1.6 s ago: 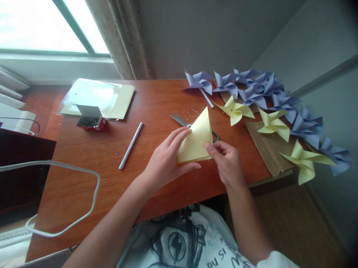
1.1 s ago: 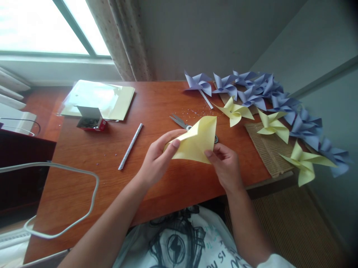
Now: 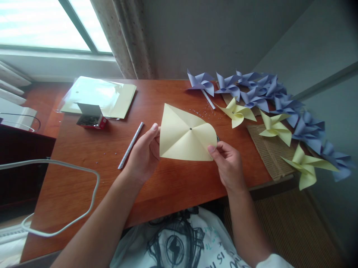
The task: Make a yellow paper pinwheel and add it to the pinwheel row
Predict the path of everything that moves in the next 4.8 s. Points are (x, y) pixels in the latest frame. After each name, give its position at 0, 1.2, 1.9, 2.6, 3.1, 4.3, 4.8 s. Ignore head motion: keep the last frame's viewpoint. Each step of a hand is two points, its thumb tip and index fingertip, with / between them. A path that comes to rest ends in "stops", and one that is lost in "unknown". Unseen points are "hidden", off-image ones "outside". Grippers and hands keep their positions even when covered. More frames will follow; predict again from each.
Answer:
creased yellow paper square: (187, 136) (176, 121) (171, 125) (158, 111) (147, 108) (159, 119) (161, 121)
black and white scissors: (184, 124) (184, 124) (200, 137) (205, 138) (219, 145) (190, 161) (190, 162)
left hand: (160, 123)/(174, 126) (182, 140)/(180, 123) (176, 136)/(176, 132) (169, 130)/(168, 132) (167, 131)/(167, 133) (179, 139)/(180, 146) (179, 139)/(181, 149)
right hand: (208, 147)/(211, 155) (188, 146)/(189, 151) (208, 143)/(208, 134) (209, 147)/(208, 141) (212, 168)/(205, 162) (193, 179)/(193, 174) (193, 178)/(193, 173)

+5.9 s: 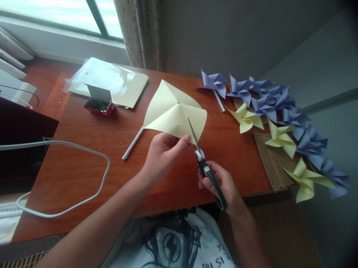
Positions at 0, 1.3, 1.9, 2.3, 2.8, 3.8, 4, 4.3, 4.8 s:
creased yellow paper square: (176, 112) (174, 114) (171, 116) (174, 120) (177, 122) stops
left hand: (192, 137)/(192, 146) (193, 138)/(193, 147) (180, 126)/(179, 123) (188, 133)/(187, 129) (193, 133)/(192, 127) (191, 135)/(192, 134) (191, 134)/(192, 130) (191, 135)/(191, 133) (189, 134)/(191, 129)
right hand: (201, 178)/(200, 175) (197, 183)/(202, 176) (194, 185)/(201, 178) (204, 182)/(200, 176) (203, 179)/(200, 174) stops

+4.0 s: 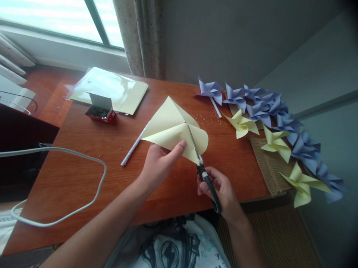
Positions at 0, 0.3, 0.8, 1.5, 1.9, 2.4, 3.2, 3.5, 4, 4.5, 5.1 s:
creased yellow paper square: (176, 128) (176, 130) (176, 129) (176, 128) (176, 128) (165, 118) (197, 152) (203, 141) (197, 135) (173, 121) (180, 127)
black and white scissors: (202, 169) (202, 170) (203, 170) (202, 169) (202, 169) (198, 178) (239, 141) (250, 140) (237, 144) (210, 169) (200, 174)
left hand: (189, 141)/(190, 137) (189, 142)/(189, 139) (187, 140)/(189, 135) (188, 140)/(189, 136) (188, 140)/(189, 136) (174, 132)/(174, 125) (189, 154)/(194, 150) (179, 146)/(189, 138) (203, 152)/(201, 147) (177, 135)/(177, 143) (183, 139)/(183, 148)
right hand: (198, 185)/(199, 180) (199, 184)/(199, 181) (199, 184)/(199, 181) (198, 186)/(199, 183) (198, 186)/(199, 184) (198, 196)/(199, 191) (221, 157)/(219, 153) (224, 150)/(226, 145) (211, 148)/(217, 147) (210, 185)/(205, 179) (201, 193)/(199, 187)

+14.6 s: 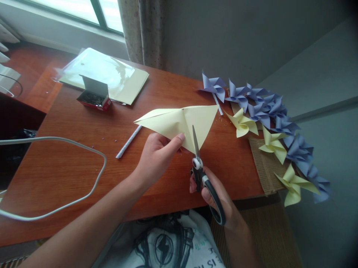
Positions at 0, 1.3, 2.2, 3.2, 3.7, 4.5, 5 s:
creased yellow paper square: (182, 124) (181, 124) (164, 111) (178, 121) stops
left hand: (187, 136)/(186, 145) (186, 136)/(186, 146) (168, 122)/(169, 126) (183, 133)/(184, 144) stops
right hand: (202, 188)/(194, 181) (205, 189)/(194, 180) (195, 185)/(206, 178) (201, 190)/(196, 181) (202, 189)/(196, 181) (200, 189)/(197, 184) (198, 189)/(198, 183)

